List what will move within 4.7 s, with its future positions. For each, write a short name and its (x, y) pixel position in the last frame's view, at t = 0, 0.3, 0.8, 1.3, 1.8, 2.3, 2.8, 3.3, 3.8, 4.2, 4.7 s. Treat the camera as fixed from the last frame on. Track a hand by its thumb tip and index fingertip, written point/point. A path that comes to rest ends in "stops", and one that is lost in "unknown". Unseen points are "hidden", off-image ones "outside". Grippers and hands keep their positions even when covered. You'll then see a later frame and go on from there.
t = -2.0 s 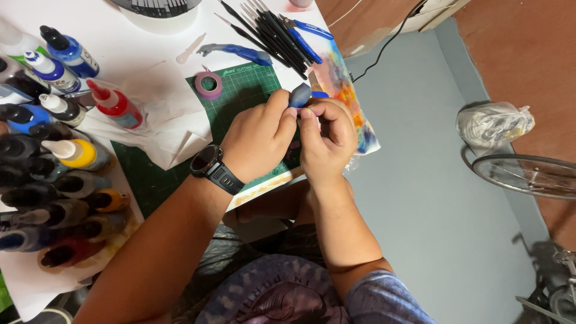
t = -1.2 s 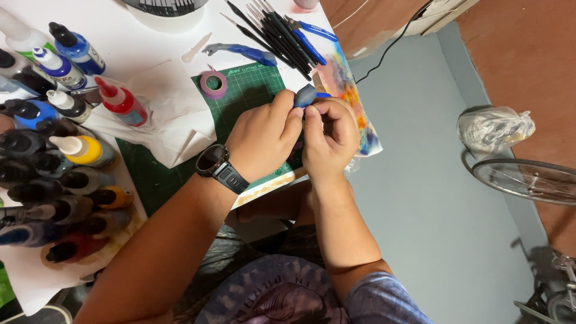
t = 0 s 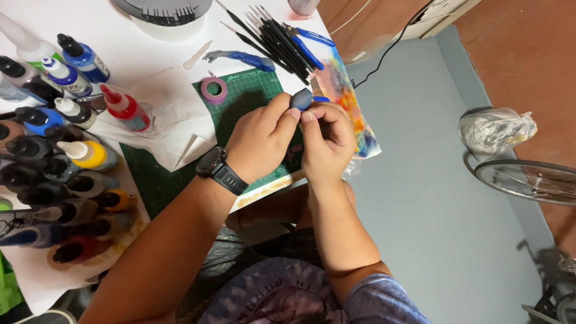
blue figurine arm with purple masking tape: (299, 103) (300, 101) (299, 101) (297, 100) (298, 101) (292, 111) (299, 100) (296, 102) (282, 112) (298, 107) (294, 108)
left hand: (294, 112)/(292, 119) (293, 110)/(293, 119) (292, 108)/(299, 116) (290, 108)/(299, 116) (291, 108)/(291, 126) (281, 111)/(289, 126) (291, 112)/(292, 112) (290, 103)/(300, 110) (285, 97)/(300, 111) (290, 102)/(307, 105) (288, 98)/(307, 97)
right hand: (307, 113)/(310, 116) (306, 111)/(309, 115) (305, 111)/(309, 116) (303, 109)/(308, 113) (300, 111)/(304, 115) (302, 109)/(306, 113) (298, 108)/(307, 108) (298, 107)/(298, 109) (322, 107)/(313, 100) (311, 111)/(312, 112) (301, 106)/(303, 111)

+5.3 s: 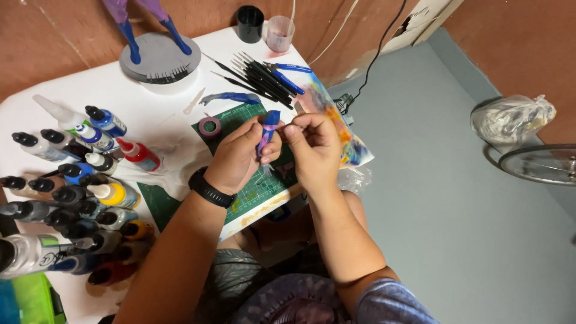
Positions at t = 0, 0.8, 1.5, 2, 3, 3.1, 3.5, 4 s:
blue figurine arm with purple masking tape: (266, 137) (269, 131) (274, 124) (274, 136) (260, 169) stops
roll of purple masking tape: (210, 127) (210, 127) (210, 127) (210, 127) (210, 127) (210, 127) (198, 122) (250, 116)
blue utility knife: (305, 120) (305, 120) (311, 131) (315, 138) (314, 138) (312, 135) (318, 129) (320, 131)
left hand: (261, 123)/(282, 126) (264, 127)/(276, 122) (268, 133)/(275, 115) (273, 148)/(269, 130) (262, 143)/(262, 139) (257, 136)/(260, 133) (206, 140)/(212, 139) (248, 132)/(246, 127)
right hand: (289, 126)/(299, 123) (267, 123)/(270, 110) (306, 120)/(304, 102) (329, 150)/(330, 145) (315, 155)/(322, 142) (318, 152)/(322, 140) (324, 146)/(328, 136) (327, 146)/(328, 135)

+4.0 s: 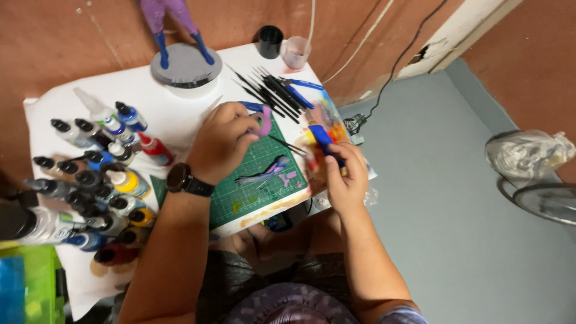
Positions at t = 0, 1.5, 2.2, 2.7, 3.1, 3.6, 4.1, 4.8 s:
roll of purple masking tape: (259, 121) (225, 163) (224, 170) (227, 167) (222, 169) (223, 168) (223, 168) (220, 163)
blue utility knife: (324, 141) (324, 143) (324, 143) (324, 143) (331, 132) (254, 161) (259, 166) (270, 142)
left hand: (256, 136)/(254, 131) (237, 158)/(225, 174) (234, 173)/(223, 173) (234, 172)/(225, 171) (234, 172)/(222, 172) (232, 173)/(221, 173) (232, 172)/(223, 172) (228, 168)/(222, 164)
right hand: (329, 155)/(330, 145) (258, 129)/(261, 116) (242, 143)/(262, 121) (246, 143)/(262, 117) (335, 145)/(342, 135) (266, 171)/(256, 157) (275, 178)/(265, 165) (283, 146)/(274, 135)

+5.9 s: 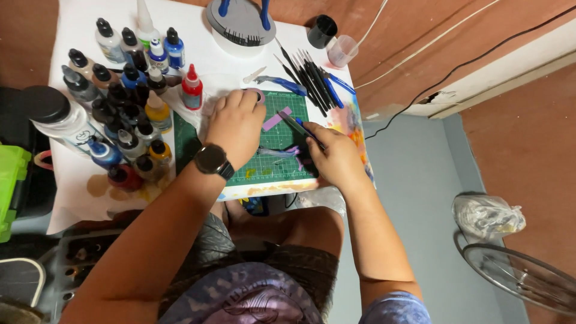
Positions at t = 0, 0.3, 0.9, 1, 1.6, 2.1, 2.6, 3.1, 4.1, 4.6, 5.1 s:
blue figurine arm with purple masking tape: (279, 152) (279, 152) (257, 155) (257, 155) (253, 148) stops
blue utility knife: (301, 129) (300, 126) (311, 124) (312, 119) (303, 125) (300, 125) (307, 137) (293, 133) (291, 133) (295, 139) (318, 118)
left hand: (255, 117)/(257, 115) (266, 139)/(262, 137) (242, 162)/(236, 159) (242, 160)/(237, 158) (239, 155)/(235, 154) (239, 154)/(235, 155) (239, 156)/(233, 155) (247, 183)/(238, 150) (250, 179)/(238, 150) stops
right hand: (308, 140)/(302, 124) (304, 140)/(299, 124) (318, 137)/(315, 119) (319, 130)/(316, 113) (311, 140)/(306, 124) (306, 141)/(301, 126) (316, 155)/(313, 139) (301, 150)/(297, 135) (300, 151)/(296, 135) (305, 158)/(301, 143) (317, 123)/(315, 113)

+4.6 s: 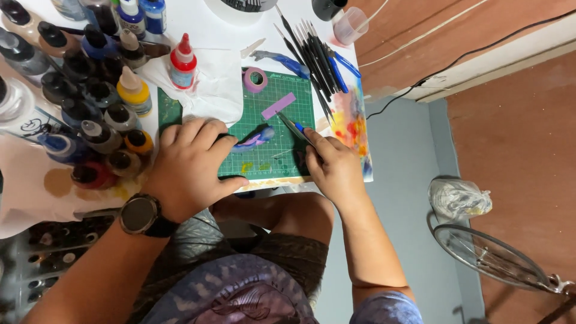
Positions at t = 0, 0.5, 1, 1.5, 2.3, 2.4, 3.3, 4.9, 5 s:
blue figurine arm with purple masking tape: (252, 140) (253, 141) (255, 150) stops
blue utility knife: (299, 130) (326, 102) (281, 62) (281, 65) (299, 62) (300, 64) (345, 63) (379, 119) (377, 117)
left hand: (245, 174)/(233, 141) (244, 173)/(235, 145) (236, 159)/(235, 150) (234, 161)/(232, 161) stops
right hand: (307, 150)/(304, 133) (324, 112)/(322, 101) (297, 91)/(295, 84) (300, 90)/(291, 86) (315, 79)/(305, 79) (317, 80)/(306, 78) (349, 70)/(339, 69) (359, 120)/(358, 114) (346, 119)/(344, 114)

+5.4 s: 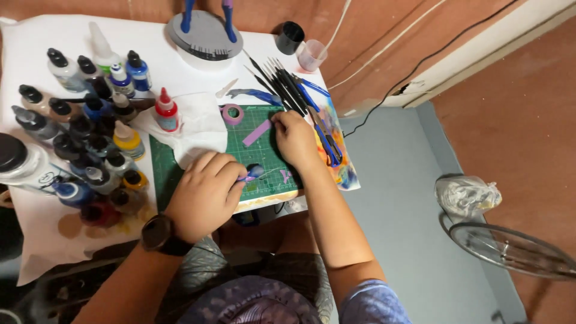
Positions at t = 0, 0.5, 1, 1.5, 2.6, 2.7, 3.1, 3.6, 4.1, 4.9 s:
blue figurine arm with purple masking tape: (245, 176) (244, 174) (244, 174) (244, 173) (243, 174) (244, 174) (243, 169) (259, 169) (292, 180) (292, 193)
small piece of purple masking tape: hidden hidden hidden hidden hidden (268, 120) (286, 120) (311, 182) (331, 200) (312, 198)
left hand: (243, 187)/(241, 178) (242, 183)/(236, 176) (243, 184)/(236, 175) (242, 183)/(236, 175) (241, 182)/(236, 175) (242, 182)/(236, 175) (241, 178)/(236, 167) (257, 181)/(257, 172) (282, 188)/(295, 187) (298, 195)/(296, 195)
right hand: (276, 124)/(272, 121) (276, 128)/(274, 125) (273, 123)/(269, 120) (272, 120)/(271, 119) (273, 119)/(275, 117) (275, 115)/(275, 116) (291, 127)/(288, 127) (312, 184)/(318, 189) (328, 199)/(341, 193) (317, 204)/(317, 198)

